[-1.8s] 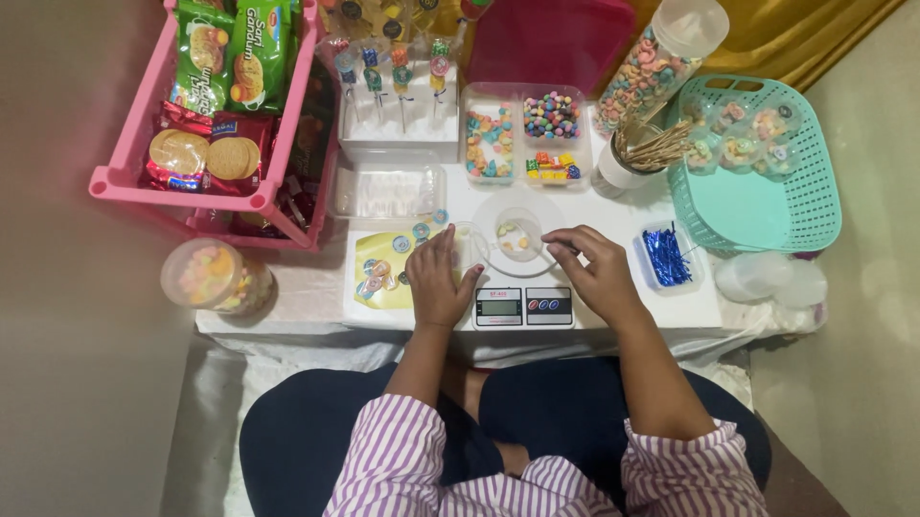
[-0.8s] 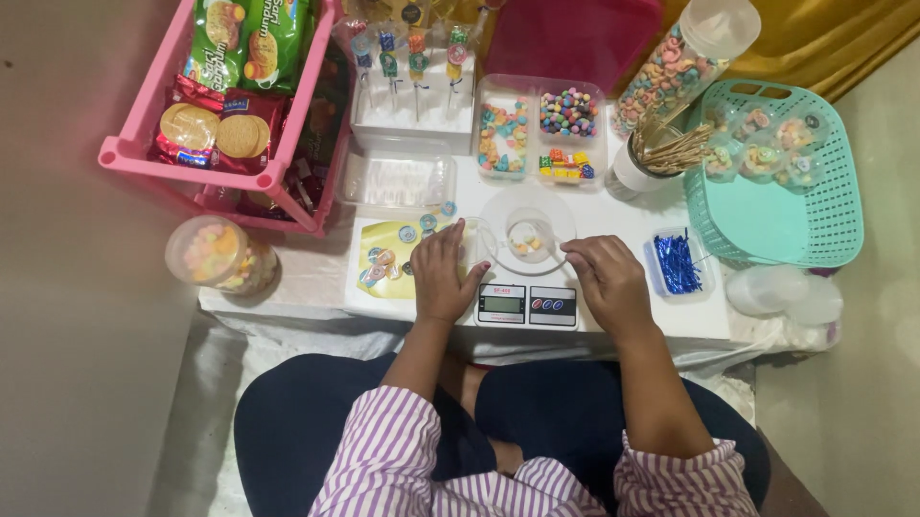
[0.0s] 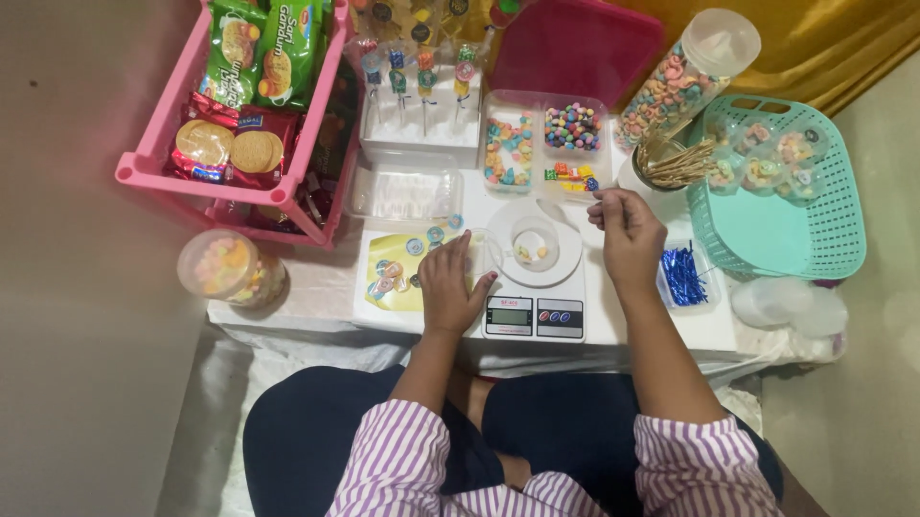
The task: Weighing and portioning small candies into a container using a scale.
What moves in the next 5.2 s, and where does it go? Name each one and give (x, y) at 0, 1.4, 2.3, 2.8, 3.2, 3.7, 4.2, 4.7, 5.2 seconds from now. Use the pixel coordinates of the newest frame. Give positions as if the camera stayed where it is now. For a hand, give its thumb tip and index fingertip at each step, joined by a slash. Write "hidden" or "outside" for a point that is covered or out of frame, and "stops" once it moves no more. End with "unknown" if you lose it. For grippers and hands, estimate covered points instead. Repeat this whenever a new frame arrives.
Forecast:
clear plastic spoon: (572, 203) (548, 187) (564, 249) (558, 252) (547, 260) (548, 261) (552, 259) (544, 263) (543, 264)
right hand: (612, 197)/(597, 197) (598, 176)/(582, 175) (597, 241)/(584, 247) (582, 249)/(574, 251) (556, 269)/(556, 267) (570, 269)/(562, 267) (564, 267)/(562, 265) (555, 274)/(552, 269) (562, 275)/(557, 273)

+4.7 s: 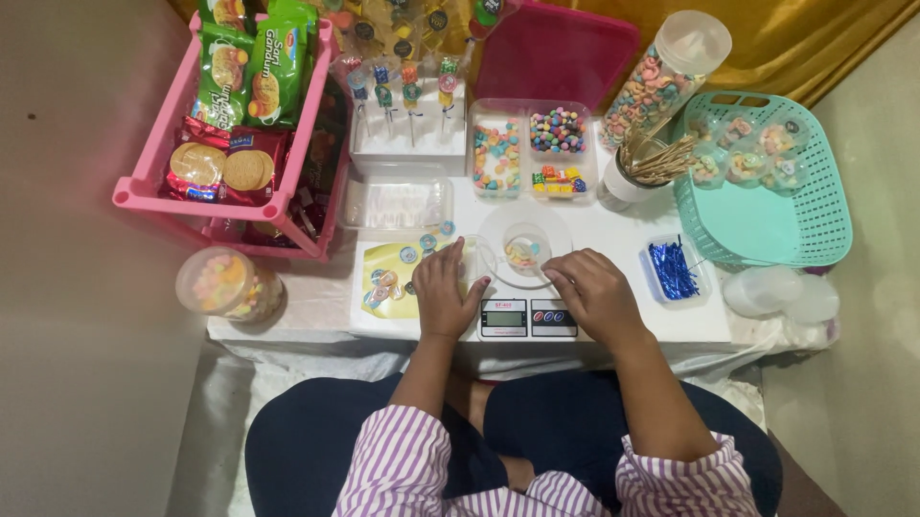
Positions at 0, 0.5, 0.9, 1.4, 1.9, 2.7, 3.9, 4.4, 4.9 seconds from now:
clear plastic spoon: (536, 261) (534, 263) (558, 215) (520, 155) (525, 168) (533, 175) (555, 235) (545, 246) (551, 245)
right hand: (547, 271)/(544, 267) (553, 272)/(549, 271) (583, 213)/(573, 216) (533, 144)/(534, 149) (551, 161)/(542, 163) (585, 171)/(569, 172) (582, 229)/(575, 235) (573, 239)/(559, 243) (581, 239)/(565, 245)

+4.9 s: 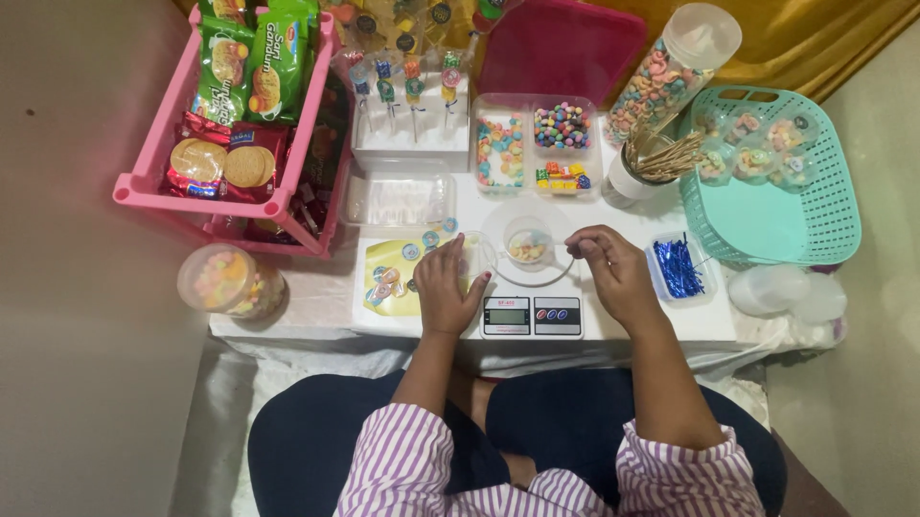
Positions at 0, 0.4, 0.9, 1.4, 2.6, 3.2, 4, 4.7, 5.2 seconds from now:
clear plastic spoon: (553, 244) (547, 245) (551, 248) (541, 249) (533, 251) (538, 253) (545, 249) (517, 161) (526, 165)
right hand: (585, 239)/(568, 244) (575, 242)/(562, 244) (582, 242)/(566, 249) (563, 244)/(553, 246) (550, 254)/(547, 253) (557, 252)/(549, 254) (575, 245)/(564, 248) (530, 150)/(532, 153) (551, 159)/(543, 160)

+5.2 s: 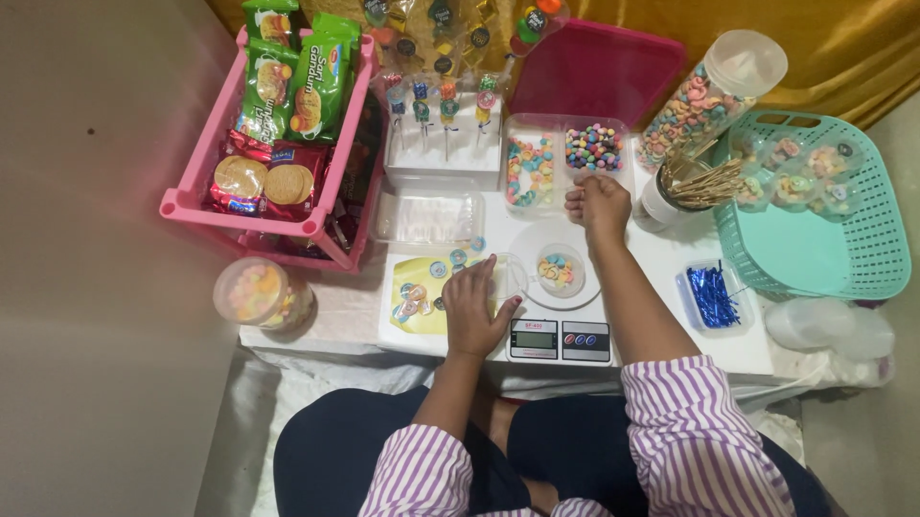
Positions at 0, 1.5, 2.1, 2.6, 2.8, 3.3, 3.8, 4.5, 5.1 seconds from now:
clear plastic spoon: (558, 187) (595, 261) (585, 276) (590, 278) (586, 276) (579, 279) stops
right hand: (583, 182)/(576, 182) (628, 254)/(618, 256) (610, 274)/(599, 277) (617, 280)/(606, 281) (610, 278)/(604, 278) (601, 279)/(593, 281) (598, 295)/(594, 292) stops

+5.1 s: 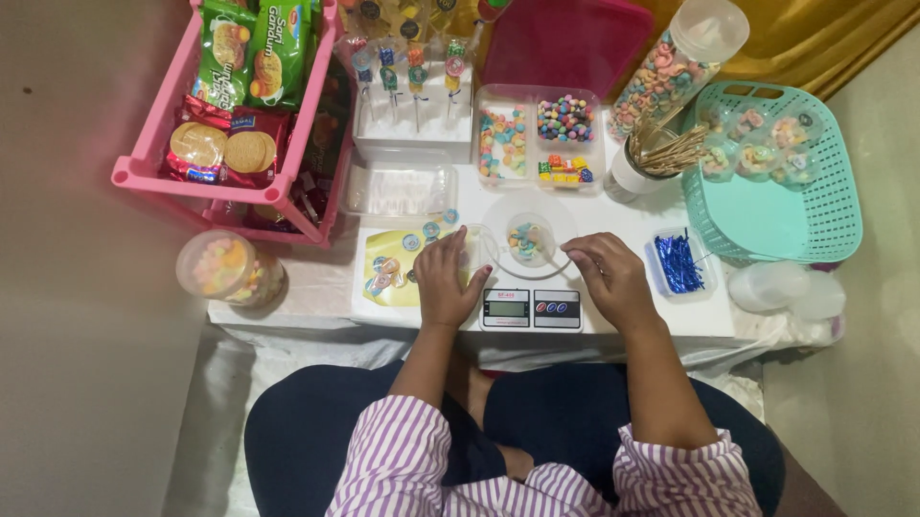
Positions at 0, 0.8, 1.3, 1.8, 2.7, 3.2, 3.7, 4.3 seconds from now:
clear plastic spoon: (549, 247) (557, 245) (565, 191) (529, 162) (525, 164) (537, 167) (568, 212) (562, 227)
spoonful of pastel candies: hidden hidden hidden hidden (509, 157) (515, 160) (531, 214) (524, 225)
right hand: (572, 251)/(566, 253) (582, 249)/(572, 251) (593, 182)/(581, 181) (556, 158)/(546, 158) (553, 160)/(543, 158) (580, 166)/(565, 166) (626, 192)/(613, 199) (591, 218)/(582, 225)

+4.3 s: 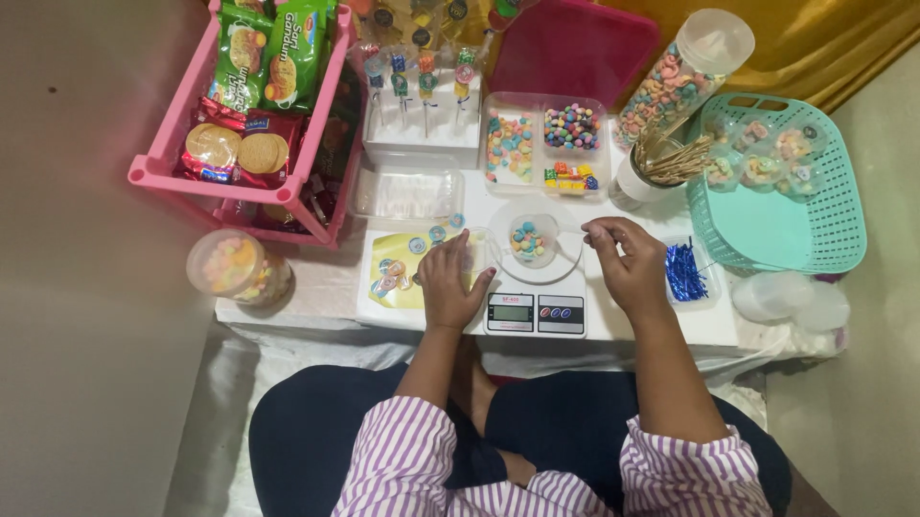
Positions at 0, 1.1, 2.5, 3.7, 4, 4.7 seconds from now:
clear plastic spoon: (565, 233) (559, 241) (555, 238) (559, 242) (554, 242) (538, 172)
right hand: (594, 225)/(585, 231) (583, 237)/(578, 242) (594, 235)/(581, 237) (592, 237)/(581, 241) (586, 240)/(574, 241) (561, 174)/(556, 169)

